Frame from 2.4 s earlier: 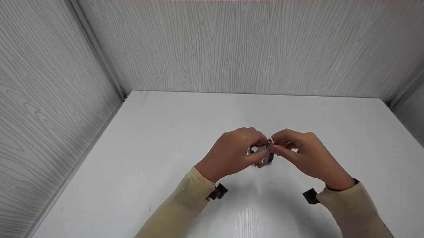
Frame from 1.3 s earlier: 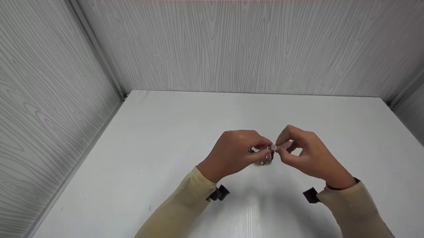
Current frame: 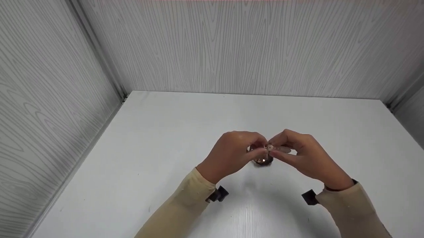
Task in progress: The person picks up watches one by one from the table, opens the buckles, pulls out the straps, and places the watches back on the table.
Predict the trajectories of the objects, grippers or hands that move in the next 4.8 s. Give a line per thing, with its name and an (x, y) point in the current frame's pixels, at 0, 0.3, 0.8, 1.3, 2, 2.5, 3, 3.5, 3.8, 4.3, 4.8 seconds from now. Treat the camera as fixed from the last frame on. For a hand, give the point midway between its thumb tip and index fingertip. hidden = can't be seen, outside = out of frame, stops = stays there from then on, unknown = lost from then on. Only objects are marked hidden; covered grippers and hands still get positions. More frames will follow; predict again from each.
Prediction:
white-strap rose gold watch: (264, 155) (273, 159) (272, 161) (274, 163) (259, 152) (263, 150) (265, 151) (265, 151) (265, 151) (264, 158) (263, 160)

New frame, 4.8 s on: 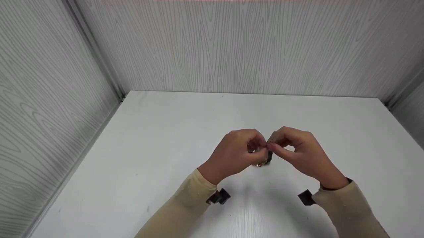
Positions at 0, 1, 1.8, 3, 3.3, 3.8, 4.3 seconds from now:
left hand: (260, 147) (258, 151) (260, 147) (264, 145) (263, 139) stops

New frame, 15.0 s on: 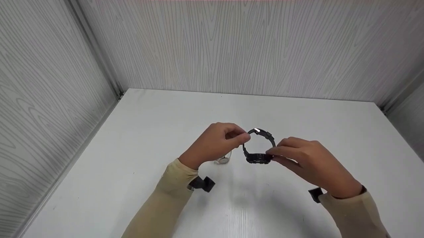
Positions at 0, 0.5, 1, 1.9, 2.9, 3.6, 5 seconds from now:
black sports watch: (259, 147) (258, 148) (263, 157) (259, 166) (259, 168) (262, 171) (263, 168)
left hand: (247, 135) (248, 139) (255, 152) (258, 157) stops
right hand: (268, 155) (275, 143) (265, 152) (264, 160) (265, 163) (267, 166) (269, 163)

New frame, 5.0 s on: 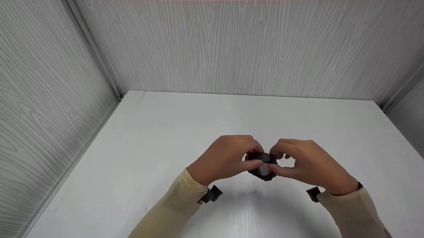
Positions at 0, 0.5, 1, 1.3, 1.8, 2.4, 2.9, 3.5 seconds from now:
left hand: (258, 156) (260, 159) (261, 156) (262, 152) (252, 150) (256, 153) (257, 150) (262, 150)
right hand: (268, 161) (263, 163) (266, 162) (267, 159) (268, 154) (266, 159) (265, 153) (268, 151)

